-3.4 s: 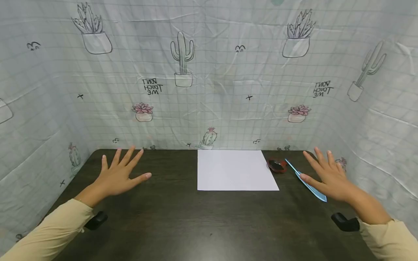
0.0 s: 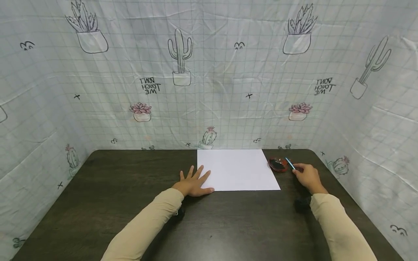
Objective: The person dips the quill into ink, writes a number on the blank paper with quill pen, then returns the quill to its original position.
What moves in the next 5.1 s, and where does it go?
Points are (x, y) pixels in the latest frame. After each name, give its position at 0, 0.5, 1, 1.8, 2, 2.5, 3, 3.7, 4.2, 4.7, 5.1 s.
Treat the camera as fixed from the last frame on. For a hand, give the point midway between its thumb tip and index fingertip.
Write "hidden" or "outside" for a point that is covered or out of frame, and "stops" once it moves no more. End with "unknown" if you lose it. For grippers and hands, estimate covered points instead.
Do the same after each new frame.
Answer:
blue feather quill pen: (300, 176) (303, 177) (305, 178) (306, 173) (309, 171) (314, 167) (324, 168) (310, 163) (299, 159) (299, 158) (296, 157)
right hand: (299, 168) (302, 167) (304, 158) (313, 151) (313, 151) (310, 153) (307, 155) (296, 159) (290, 162) stops

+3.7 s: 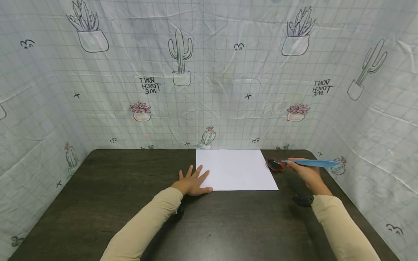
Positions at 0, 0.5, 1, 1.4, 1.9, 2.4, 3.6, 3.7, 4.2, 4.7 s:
blue feather quill pen: (308, 162) (297, 159) (297, 158) (294, 157) (294, 157) (294, 157) (292, 157) (293, 158) stops
right hand: (294, 159) (288, 162) (288, 162) (286, 162) (287, 162) (286, 162) (286, 164) (287, 164) (287, 165) (285, 160)

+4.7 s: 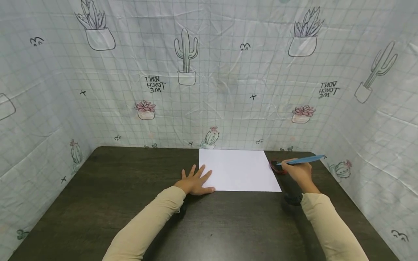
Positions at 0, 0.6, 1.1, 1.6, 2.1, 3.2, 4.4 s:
blue feather quill pen: (300, 160) (280, 156) (265, 155) (259, 156) (255, 154) (255, 156) (251, 159)
right hand: (289, 162) (270, 156) (257, 156) (252, 157) (251, 156) (251, 158) (244, 162)

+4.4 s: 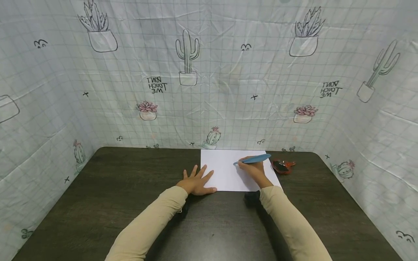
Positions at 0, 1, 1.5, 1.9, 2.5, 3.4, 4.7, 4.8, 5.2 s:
blue feather quill pen: (252, 159) (255, 166) (260, 168) (265, 168) (267, 167) (262, 165) (255, 168) (255, 168) (261, 164)
right hand: (245, 162) (247, 169) (252, 173) (256, 172) (259, 168) (253, 166) (246, 170) (246, 169) (251, 162)

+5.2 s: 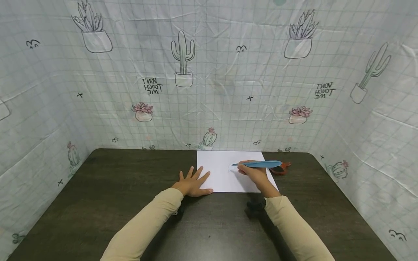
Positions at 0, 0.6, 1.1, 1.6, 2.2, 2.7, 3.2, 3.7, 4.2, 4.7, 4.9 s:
blue feather quill pen: (257, 165) (296, 157) (320, 169) (314, 171) (303, 178) (301, 181) stops
right hand: (247, 163) (282, 152) (303, 161) (304, 164) (306, 164) (310, 163) (310, 165) (304, 165) (301, 170) stops

